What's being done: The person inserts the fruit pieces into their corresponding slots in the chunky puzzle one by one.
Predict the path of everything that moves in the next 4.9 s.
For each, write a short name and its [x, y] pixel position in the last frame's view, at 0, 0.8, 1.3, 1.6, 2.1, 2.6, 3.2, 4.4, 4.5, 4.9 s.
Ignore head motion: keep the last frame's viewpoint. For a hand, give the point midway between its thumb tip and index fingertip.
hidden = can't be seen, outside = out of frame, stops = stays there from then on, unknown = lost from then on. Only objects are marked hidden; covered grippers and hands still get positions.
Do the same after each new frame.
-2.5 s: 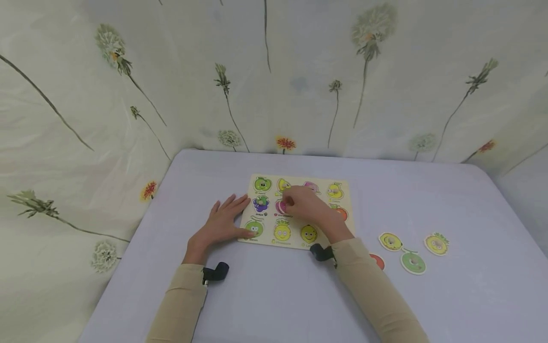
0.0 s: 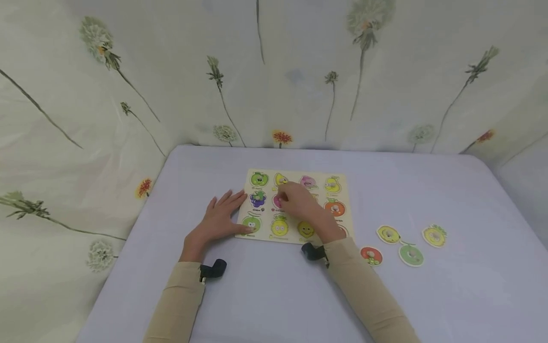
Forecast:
right hand: [289, 200] [291, 203] [302, 199] [311, 200] [329, 202] [342, 205] [359, 212] [391, 227] [392, 229] [394, 232]

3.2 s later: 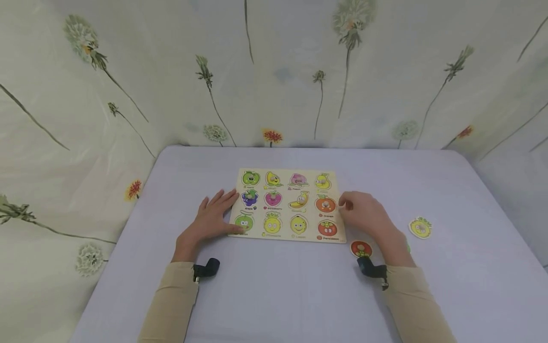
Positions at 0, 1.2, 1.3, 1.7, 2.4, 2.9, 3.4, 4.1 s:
yellow lemon puzzle piece: hidden [377, 228] [378, 228] [377, 228] [373, 226] [368, 225] [359, 222] [345, 220]
right hand: [349, 208] [380, 221] [381, 223] [383, 225] [378, 224] [373, 221] [363, 220] [351, 221]

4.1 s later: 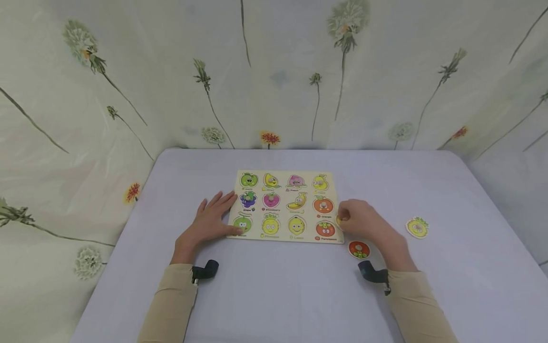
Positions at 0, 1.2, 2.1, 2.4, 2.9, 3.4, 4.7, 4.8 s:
yellow lemon puzzle piece: [342, 220] [319, 220] [302, 222] [299, 223] stops
right hand: [349, 221] [328, 222] [312, 223] [308, 223] [305, 224] [303, 225] [314, 225] [316, 225]

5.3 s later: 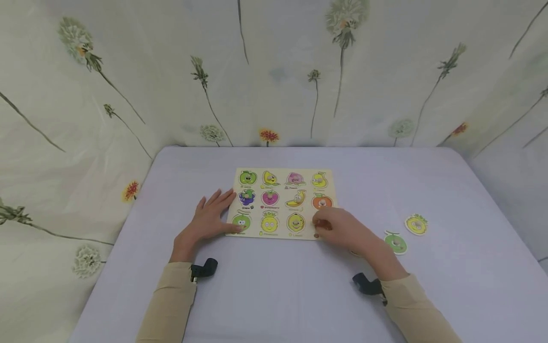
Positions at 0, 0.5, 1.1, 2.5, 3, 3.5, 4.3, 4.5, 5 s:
green melon puzzle piece: [396, 244] [396, 244] [396, 244] [396, 244] [395, 244] [390, 241] [370, 230] [363, 227] [342, 223]
right hand: [324, 227] [340, 224] [357, 228] [398, 234] [399, 239] [395, 238] [375, 228] [368, 225] [349, 221]

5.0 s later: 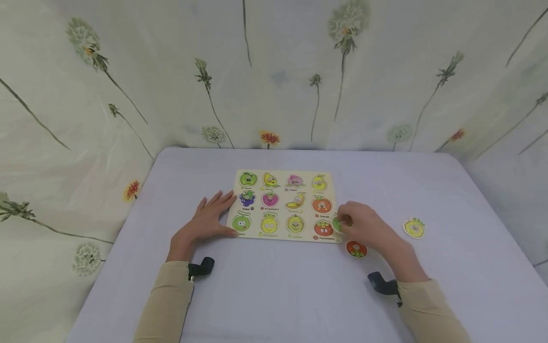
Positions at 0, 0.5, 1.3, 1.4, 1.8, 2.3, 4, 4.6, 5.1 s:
green melon puzzle piece: [342, 225] [323, 224] [295, 224] [292, 223] [284, 224] [273, 224] [250, 223] [245, 223] [241, 223]
right hand: [348, 223] [333, 223] [304, 220] [302, 219] [294, 220] [285, 221] [261, 220] [255, 220] [250, 219]

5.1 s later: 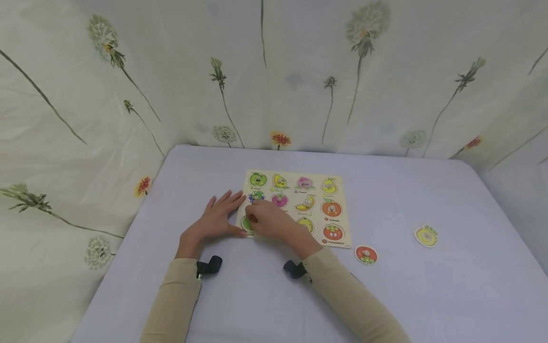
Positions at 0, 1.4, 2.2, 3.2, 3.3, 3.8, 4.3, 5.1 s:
right hand: [260, 219] [260, 220] [272, 222] [289, 224] [292, 224] [302, 225] [312, 227] [335, 230]

